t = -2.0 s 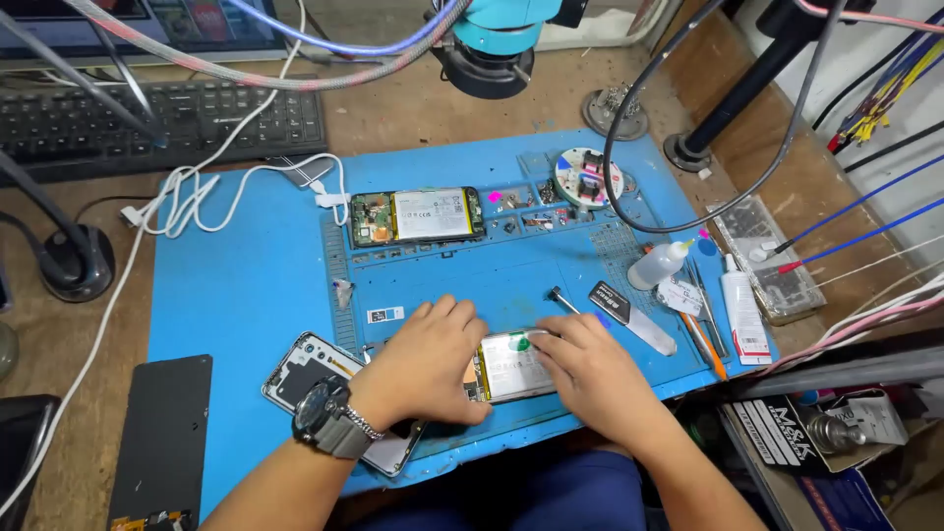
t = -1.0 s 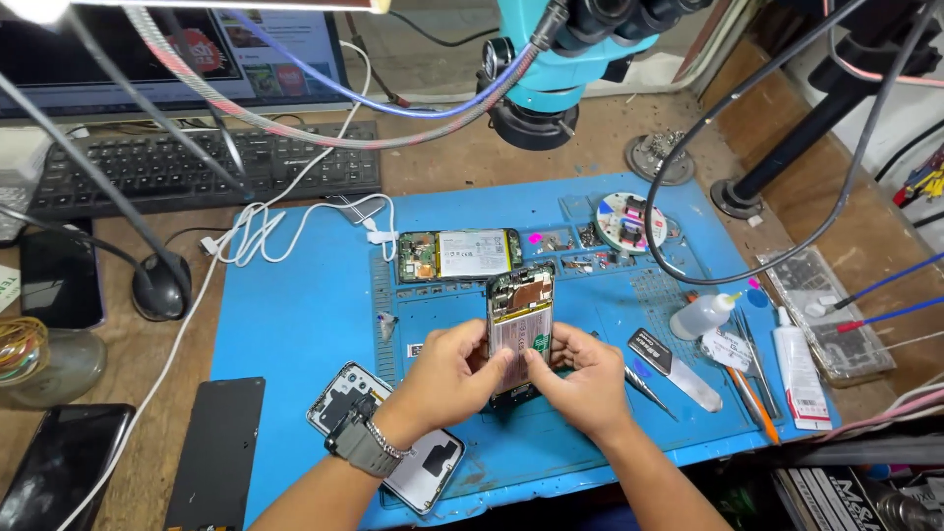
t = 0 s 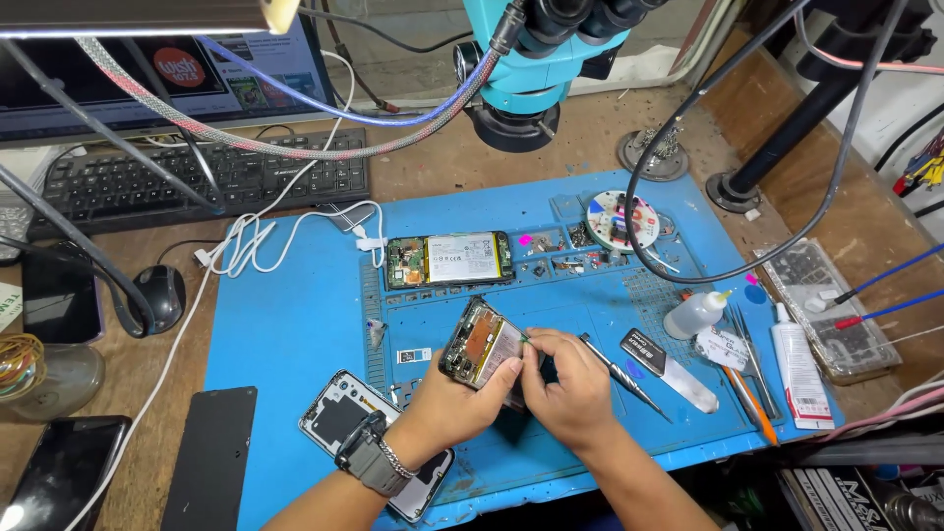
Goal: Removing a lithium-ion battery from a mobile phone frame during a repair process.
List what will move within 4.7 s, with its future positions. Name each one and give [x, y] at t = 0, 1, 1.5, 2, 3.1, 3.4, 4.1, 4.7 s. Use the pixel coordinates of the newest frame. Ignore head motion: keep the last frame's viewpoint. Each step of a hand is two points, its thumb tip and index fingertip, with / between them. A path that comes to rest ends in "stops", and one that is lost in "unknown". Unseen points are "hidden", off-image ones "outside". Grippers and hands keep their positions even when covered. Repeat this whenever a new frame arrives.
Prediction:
open phone frame with battery and green pull tab: [490, 354] [500, 344] [502, 342] [512, 350] [504, 321] [508, 324] [508, 324] [523, 340]
left hand: [516, 359]/[518, 366] [517, 357]/[508, 345] [505, 369]/[490, 365] [512, 382]/[504, 368] [511, 375]/[509, 371] [508, 366]/[503, 370] [504, 368]/[495, 362] [523, 392]/[500, 369]
right hand: [530, 348]/[530, 345] [526, 339]/[527, 335] [535, 346]/[537, 333] [540, 340]/[534, 341] [520, 351]/[518, 353] [525, 351]/[526, 355] [510, 354]/[514, 351] [500, 369]/[512, 355]

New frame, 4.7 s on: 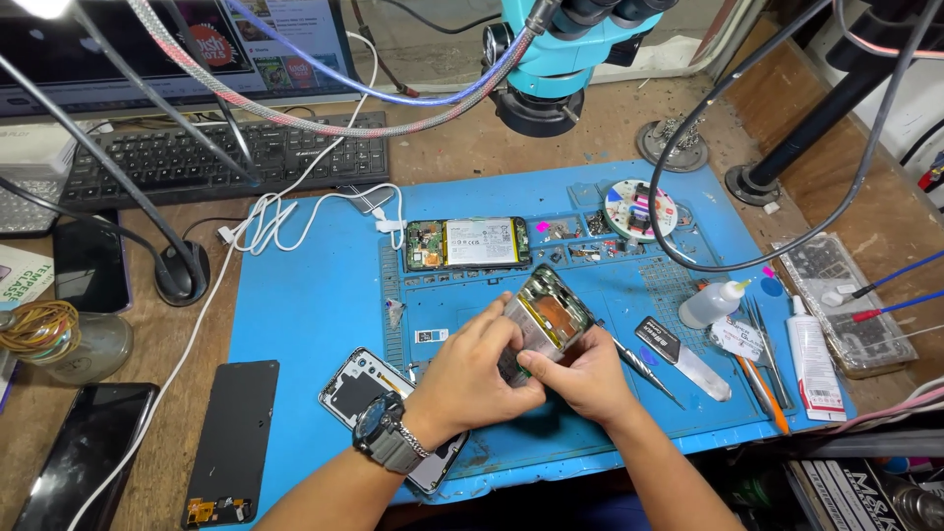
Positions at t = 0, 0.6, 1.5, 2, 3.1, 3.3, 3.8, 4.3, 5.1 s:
open phone frame with battery and green pull tab: [541, 324] [565, 328] [554, 328] [548, 332] [548, 359] [544, 358] [536, 389] [541, 387] [546, 384]
left hand: [540, 375]/[518, 352] [537, 397]/[533, 357] [547, 380]/[535, 381] [539, 392]/[519, 384] [541, 422]/[507, 422] [539, 424]/[503, 429] [545, 455]/[489, 451] [547, 446]/[493, 450] [543, 447]/[501, 457]
right hand: [517, 352]/[529, 339] [539, 370]/[538, 316] [532, 378]/[539, 320] [525, 389]/[533, 340] [537, 413]/[515, 336] [533, 413]/[518, 338] [539, 441]/[503, 374] [548, 444]/[509, 372] [552, 444]/[509, 373]

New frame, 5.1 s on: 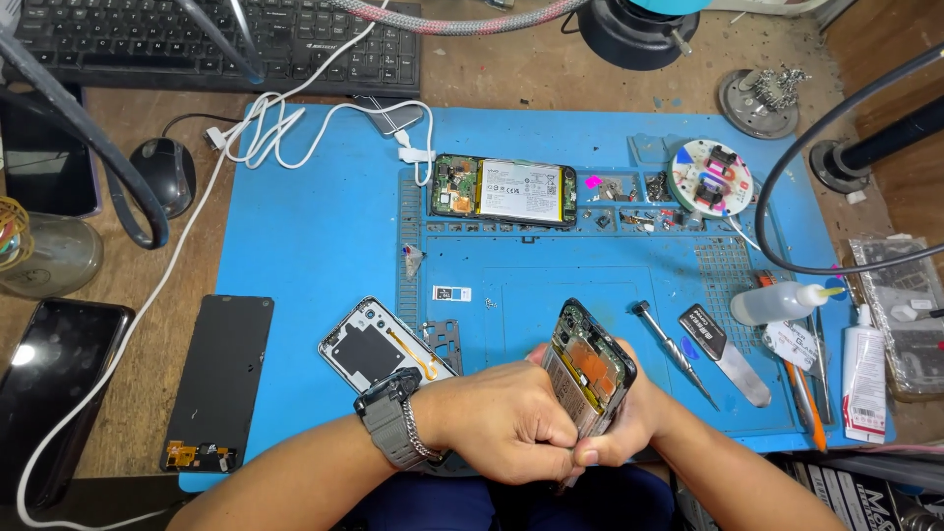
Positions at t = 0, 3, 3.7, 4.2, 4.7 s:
open phone frame with battery and green pull tab: [587, 383] hidden hidden outside outside

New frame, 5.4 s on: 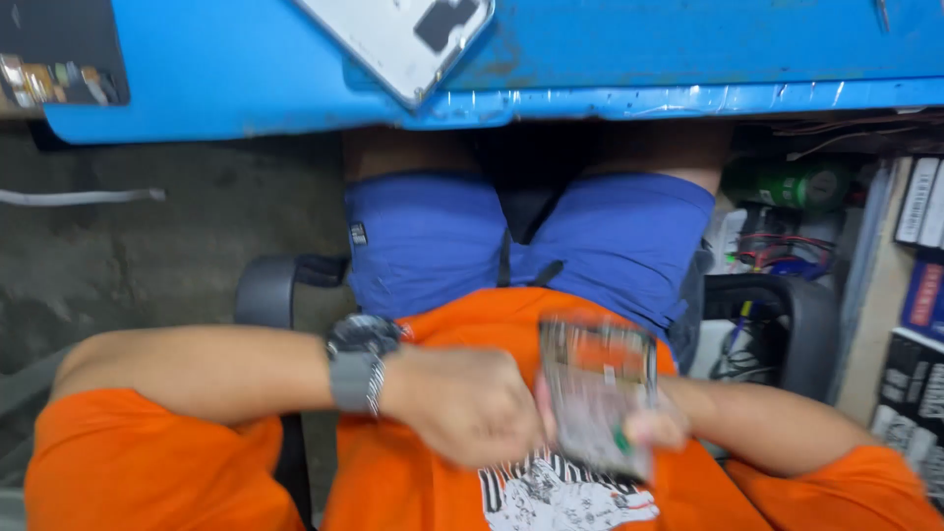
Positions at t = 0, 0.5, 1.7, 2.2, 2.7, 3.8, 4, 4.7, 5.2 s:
open phone frame with battery and green pull tab: [597, 398] [596, 260] [569, 257] [541, 292] [558, 348] [551, 389] stops
left hand: [526, 468]/[494, 467] [607, 378]/[550, 335] [566, 336]/[529, 329] unknown
right hand: [626, 406]/[558, 361] [570, 337]/[564, 252] [567, 344]/[547, 260] [540, 329]/[506, 300] [568, 422]/[523, 364] [562, 457]/[516, 390] [567, 467]/[513, 384] [562, 467]/[513, 389] [558, 464]/[508, 381]

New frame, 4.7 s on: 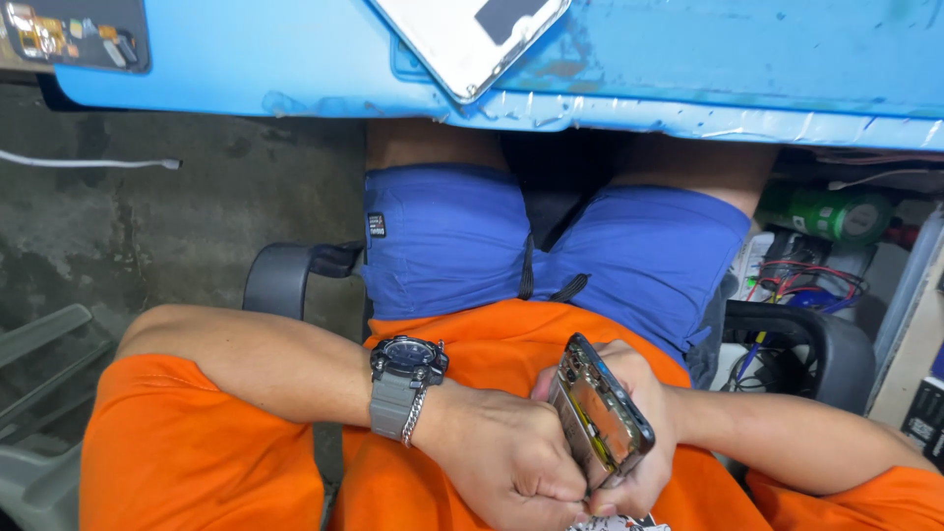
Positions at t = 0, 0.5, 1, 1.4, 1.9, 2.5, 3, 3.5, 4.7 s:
open phone frame with battery and green pull tab: [597, 420] [594, 416] [776, 277] [768, 234] outside [796, 12] [761, 14] [767, 7] [786, 2]
metal tweezers: outside outside outside outside outside outside outside outside [921, 224]
white phone back cover with black patches: [460, 30] [460, 30] [460, 30] [460, 30] [460, 30] outside outside stops
left hand: [579, 511]/[527, 487] [573, 511]/[523, 484] [682, 400]/[658, 222] [714, 366]/[743, 162] [665, 113]/outside [735, 137]/[750, 46] [722, 73]/[705, 84] [725, 65]/[709, 78] [728, 71]/[726, 72]
right hand: [599, 505]/[543, 406] [594, 501]/[537, 397] [790, 373]/[689, 217] outside outside outside [865, 136]/[860, 116] [843, 109]/[840, 92] [791, 163]/[806, 149]

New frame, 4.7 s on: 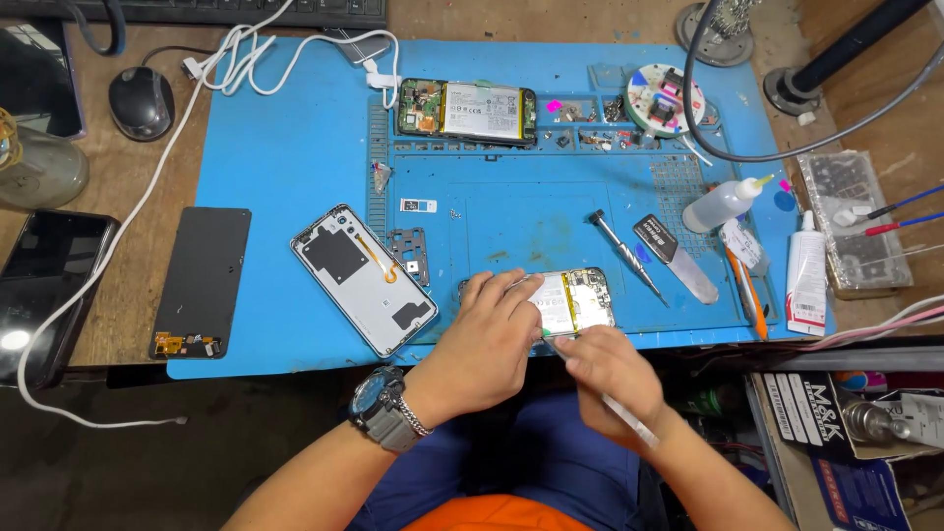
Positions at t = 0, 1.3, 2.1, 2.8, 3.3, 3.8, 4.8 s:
metal tweezers: [605, 395] [586, 408] [566, 403] [561, 393] [568, 399] [555, 399] [557, 382]
left hand: [527, 334]/[528, 334] [530, 330]/[527, 332] [529, 329]/[527, 332] [527, 326]/[526, 330] [528, 323]/[524, 332] [530, 324]/[528, 327] [519, 356]/[501, 313]
right hand: [577, 373]/[572, 366] [561, 387]/[557, 373] [555, 379]/[552, 380] [554, 372]/[549, 380] [544, 365]/[542, 366] [535, 364]/[535, 364] [541, 376]/[543, 369]

